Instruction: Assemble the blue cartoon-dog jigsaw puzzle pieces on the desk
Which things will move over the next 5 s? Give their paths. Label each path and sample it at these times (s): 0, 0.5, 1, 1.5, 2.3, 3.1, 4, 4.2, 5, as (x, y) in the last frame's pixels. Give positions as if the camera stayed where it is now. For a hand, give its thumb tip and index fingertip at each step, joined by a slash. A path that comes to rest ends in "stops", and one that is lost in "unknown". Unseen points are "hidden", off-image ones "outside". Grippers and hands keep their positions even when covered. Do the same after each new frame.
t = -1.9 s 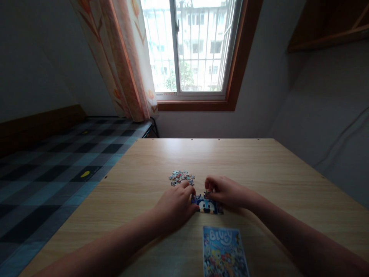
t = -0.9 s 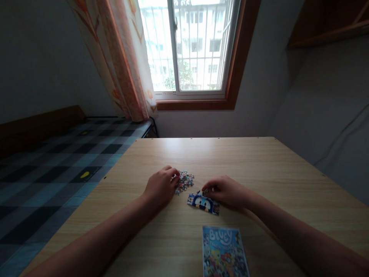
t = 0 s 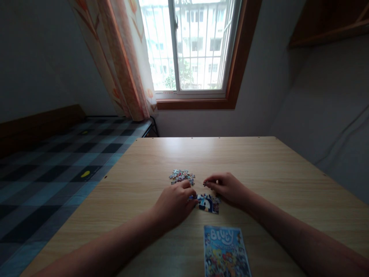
small jigsaw piece: (205, 184) (198, 191) (181, 170) hidden hidden hidden hidden hidden hidden
small jigsaw piece: hidden hidden (206, 180) (206, 180) (199, 193) (179, 170) hidden hidden hidden
left hand: (196, 201)/(195, 200) (198, 193)/(198, 194) (180, 171)/(180, 176) (178, 173)/(176, 176) (199, 199)/(200, 192) (176, 173)/(180, 168) (197, 204)/(190, 201) (196, 203)/(190, 201) (195, 199)/(191, 200)
right hand: (206, 184)/(203, 185) (201, 192)/(200, 192) (208, 179)/(204, 176) (208, 179)/(205, 175) (200, 194)/(196, 179) (223, 195)/(218, 193) (216, 205)/(217, 196) (215, 205)/(217, 194) (215, 199)/(218, 197)

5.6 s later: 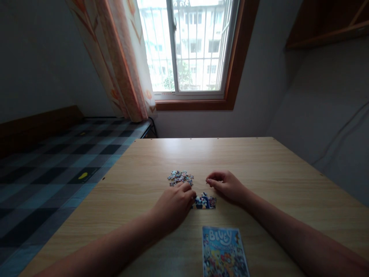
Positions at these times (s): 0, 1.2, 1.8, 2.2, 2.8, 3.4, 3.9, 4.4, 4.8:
small jigsaw piece: (208, 182) (207, 183) (201, 187) (197, 194) (178, 175) hidden hidden hidden hidden
left hand: (193, 198)/(193, 202) (182, 182)/(183, 184) (195, 193)/(194, 186) (199, 196)/(197, 193) (179, 176)/(179, 172) (191, 206)/(185, 206) (189, 206)/(185, 204) (187, 205)/(186, 201) (187, 198)/(186, 200)
right hand: (207, 182)/(206, 184) (207, 183)/(205, 185) (204, 187)/(202, 188) (198, 194)/(201, 199) (207, 182)/(201, 182) (202, 205)/(203, 198) (205, 208)/(206, 201) (205, 209)/(204, 201) (206, 210)/(202, 201)

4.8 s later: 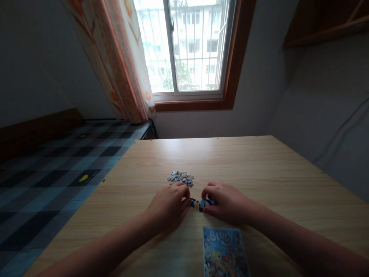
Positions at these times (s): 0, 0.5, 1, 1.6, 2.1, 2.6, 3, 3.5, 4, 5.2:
small cluster of joined jigsaw pieces: (193, 203) (191, 196) (190, 198) (190, 198) (192, 194) (193, 195) (189, 190) hidden hidden hidden
left hand: (188, 199)/(187, 201) (187, 192)/(185, 196) (188, 183)/(189, 183) (182, 179)/(185, 179) (191, 194)/(188, 198) (184, 189)/(189, 190) (186, 191)/(192, 194) (190, 195)/(195, 195) (195, 199)/(191, 203) (196, 202)/(191, 206)
right hand: (206, 210)/(203, 202) (206, 210)/(202, 201) (202, 193)/(198, 191) (204, 187)/(200, 189) (201, 193)/(195, 192) (202, 194)/(194, 195) (202, 193)/(191, 185) (201, 193)/(201, 197) (200, 200)/(201, 199) (201, 198)/(203, 199)

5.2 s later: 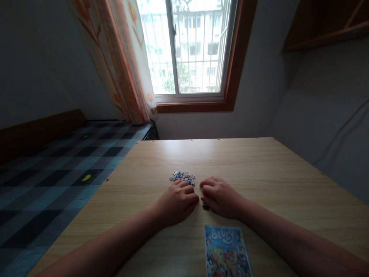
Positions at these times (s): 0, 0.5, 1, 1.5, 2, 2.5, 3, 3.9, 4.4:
left hand: (197, 202)/(192, 205) (197, 203)/(193, 206) (205, 218)/(208, 218) (204, 216)/(210, 215) (202, 215)/(210, 211) (201, 213)/(209, 209) stops
right hand: (203, 198)/(204, 199) (202, 197)/(203, 199) (203, 192)/(209, 198) (203, 190)/(209, 195) stops

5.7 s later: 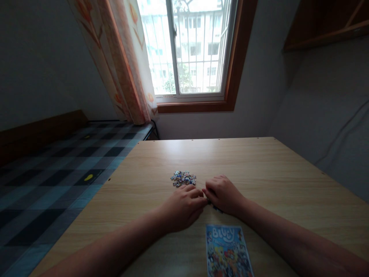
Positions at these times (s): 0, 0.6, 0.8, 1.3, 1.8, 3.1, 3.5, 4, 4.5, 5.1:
left hand: (203, 209)/(208, 206) (203, 208)/(209, 205) (203, 209)/(209, 206) (201, 208)/(207, 204) (203, 205)/(204, 204) (199, 199)/(197, 204) (198, 195)/(198, 200) (192, 187)/(196, 189) (188, 184)/(191, 184) (201, 196)/(199, 198)
right hand: (205, 189)/(210, 195) (205, 189)/(210, 195) (205, 189)/(210, 195) (206, 185)/(210, 191) (207, 183)/(209, 189) (202, 204)/(206, 205) (201, 198)/(205, 202) (201, 193)/(204, 196) (202, 193)/(202, 195) (201, 197)/(204, 198)

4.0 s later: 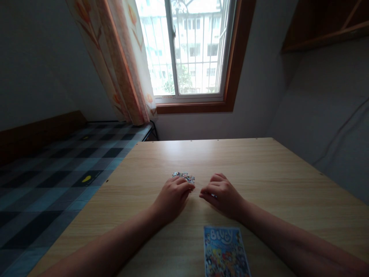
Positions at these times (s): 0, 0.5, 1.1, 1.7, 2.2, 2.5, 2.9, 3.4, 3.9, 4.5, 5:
left hand: (191, 189)/(195, 191) (187, 185)/(190, 185) (199, 197)/(198, 199) (189, 185)/(188, 192) (189, 187)/(187, 190) (190, 188)/(189, 189) (202, 204)/(203, 200) (203, 201)/(200, 204) (198, 199)/(200, 200) (190, 187)/(188, 195) (195, 192)/(191, 197)
right hand: (200, 195)/(203, 198) (200, 194)/(200, 197) (200, 198)/(203, 199) (202, 192)/(198, 193) (201, 194)/(200, 196) (201, 194)/(200, 195) (202, 195)/(197, 194) (201, 199)/(192, 190) (201, 200)/(191, 190) (206, 191)/(195, 184) (205, 191)/(197, 190)

